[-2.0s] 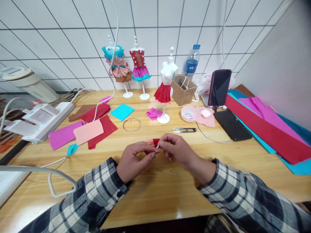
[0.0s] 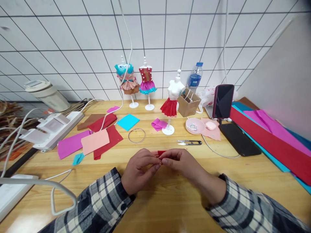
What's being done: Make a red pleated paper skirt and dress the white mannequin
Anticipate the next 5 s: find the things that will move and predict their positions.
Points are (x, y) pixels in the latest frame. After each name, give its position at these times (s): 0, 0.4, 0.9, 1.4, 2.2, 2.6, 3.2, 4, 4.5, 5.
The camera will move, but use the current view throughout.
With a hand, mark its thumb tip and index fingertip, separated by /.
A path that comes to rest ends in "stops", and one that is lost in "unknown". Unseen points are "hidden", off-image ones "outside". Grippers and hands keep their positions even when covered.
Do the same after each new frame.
red pleated paper skirt piece with peach trim: (160, 153) (160, 153) (160, 153) (163, 156) (164, 155) stops
left hand: (159, 164)/(163, 165) (160, 164)/(163, 164) (161, 163)/(165, 159) (166, 163)/(163, 141) (164, 156)/(163, 155) (166, 156)/(166, 154) (167, 153)/(165, 154) stops
right hand: (160, 162)/(159, 160) (161, 161)/(164, 163) (164, 159)/(161, 159) (176, 149)/(171, 147) (171, 154)/(167, 134) (172, 156)/(166, 138) (170, 153)/(168, 154) (170, 154)/(168, 154) (174, 152)/(170, 152) (172, 154)/(167, 153)

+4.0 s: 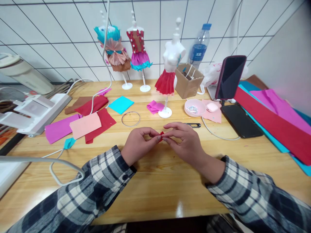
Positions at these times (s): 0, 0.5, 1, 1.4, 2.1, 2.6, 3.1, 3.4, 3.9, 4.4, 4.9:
red pleated paper skirt piece with peach trim: (161, 135) (160, 137) (160, 137) (159, 135) (161, 140) (159, 136) (162, 143) (161, 141) (163, 141) stops
left hand: (163, 137)/(161, 139) (161, 138)/(159, 139) (162, 137)/(160, 138) (160, 136)/(158, 137) (162, 140)/(161, 140) (160, 136)/(158, 137) (164, 143)/(164, 143) (162, 143)/(163, 139) stops

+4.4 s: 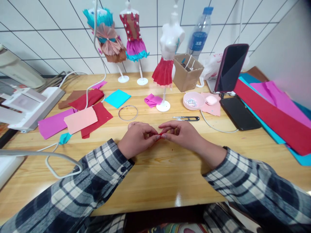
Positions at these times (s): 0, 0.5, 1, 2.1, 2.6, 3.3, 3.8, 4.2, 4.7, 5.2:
red pleated paper skirt piece with peach trim: (161, 136) (162, 136) (161, 136) (158, 137) (156, 138) (157, 134) (156, 125) (150, 117) (151, 113) (153, 115)
left hand: (161, 136)/(158, 137) (159, 136)/(158, 138) (159, 136)/(158, 138) (150, 136)/(153, 138) (147, 138)/(150, 140) (152, 139)/(154, 135) (152, 121)/(150, 121) (145, 109)/(145, 112) (145, 104)/(142, 111) (145, 101)/(143, 109)
right hand: (162, 136)/(158, 128) (167, 133)/(159, 129) (164, 135)/(159, 131) (164, 136)/(162, 135) (165, 137)/(165, 140) (174, 132)/(164, 121) (156, 123)/(154, 126) (154, 117)/(146, 119) (161, 111)/(152, 106) (159, 109)/(156, 108)

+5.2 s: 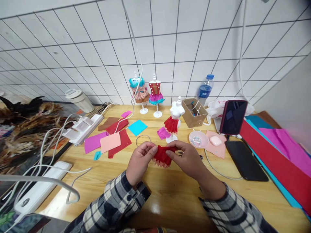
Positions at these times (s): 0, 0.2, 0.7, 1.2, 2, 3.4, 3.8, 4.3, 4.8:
red pleated paper skirt piece with peach trim: (163, 156) (164, 156) (165, 159) (164, 158) (166, 157) (191, 153) (189, 153) (191, 153) (186, 152)
white mannequin with red skirt: (174, 119) (174, 119) (174, 119) (174, 119) (174, 119) (180, 138) stops
left hand: (159, 147)/(156, 149) (160, 149)/(160, 145) (163, 151)/(162, 151) (160, 150)/(161, 150) (162, 152)/(163, 150) (181, 132)/(187, 129) (180, 131)/(183, 121) (181, 133)/(180, 122) (180, 132)/(178, 121)
right hand: (167, 152)/(165, 150) (168, 152)/(165, 149) (170, 155)/(166, 150) (169, 154)/(166, 151) (167, 153)/(166, 151) (191, 142)/(190, 143) (189, 142)/(188, 143) (190, 144)/(188, 145) (186, 141)/(185, 142)

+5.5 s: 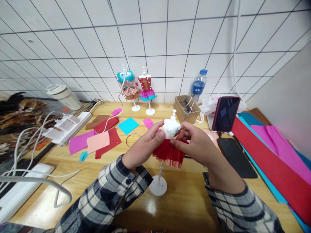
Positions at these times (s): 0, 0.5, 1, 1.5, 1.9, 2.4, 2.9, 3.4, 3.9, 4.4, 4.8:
red pleated paper skirt piece with peach trim: (173, 153) (169, 152) (174, 151) (169, 147) (162, 163) (163, 167) (167, 170) (160, 175) (160, 178) (161, 176) (160, 174)
white mannequin with red skirt: (168, 139) (160, 138) (158, 136) (146, 128) (158, 136) (163, 142) stops
left hand: (168, 135)/(169, 122) (168, 140)/(159, 119) (164, 136)/(155, 117) (151, 127)/(148, 115) (153, 139)/(161, 137) (152, 162)/(165, 159) (162, 172)/(165, 170) (155, 182)/(155, 183) (157, 185)/(156, 184) (158, 182)/(158, 181) (156, 180)/(155, 180)
right hand: (171, 142)/(175, 136) (166, 140)/(173, 136) (172, 141)/(174, 138) (176, 144)/(177, 144) (166, 173)/(163, 174) (164, 178)/(171, 177) (172, 179)/(170, 180) (166, 190)/(166, 186) (167, 191)/(167, 185) (166, 185)/(168, 184) (171, 184)/(170, 182)

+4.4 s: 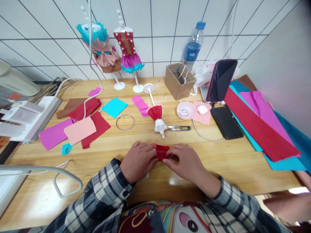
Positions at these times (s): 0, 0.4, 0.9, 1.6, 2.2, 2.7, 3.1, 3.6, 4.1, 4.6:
red pleated paper skirt piece with peach trim: (161, 152) (160, 151) (153, 141) (152, 144) (145, 145) stops
thin tape roll: (125, 122) (125, 122) (125, 122) (124, 123) (142, 135) (141, 137) (138, 140) (137, 141) (136, 146) (119, 129)
left hand: (157, 158)/(157, 158) (155, 156)/(154, 157) (148, 146)/(148, 146) (124, 131)/(122, 132) (142, 149)/(145, 143) (145, 149)/(149, 144) (144, 151)/(149, 146) (143, 152)/(148, 147) (143, 154)/(143, 158) (125, 134)/(124, 131)
right hand: (166, 158)/(167, 158) (170, 157)/(169, 156) (168, 142)/(168, 140) (165, 147)/(162, 144) (145, 145)/(148, 133) (148, 147)/(149, 142) (148, 148)/(150, 143) (149, 150)/(146, 143) (147, 152)/(143, 153) (148, 144)/(149, 145)

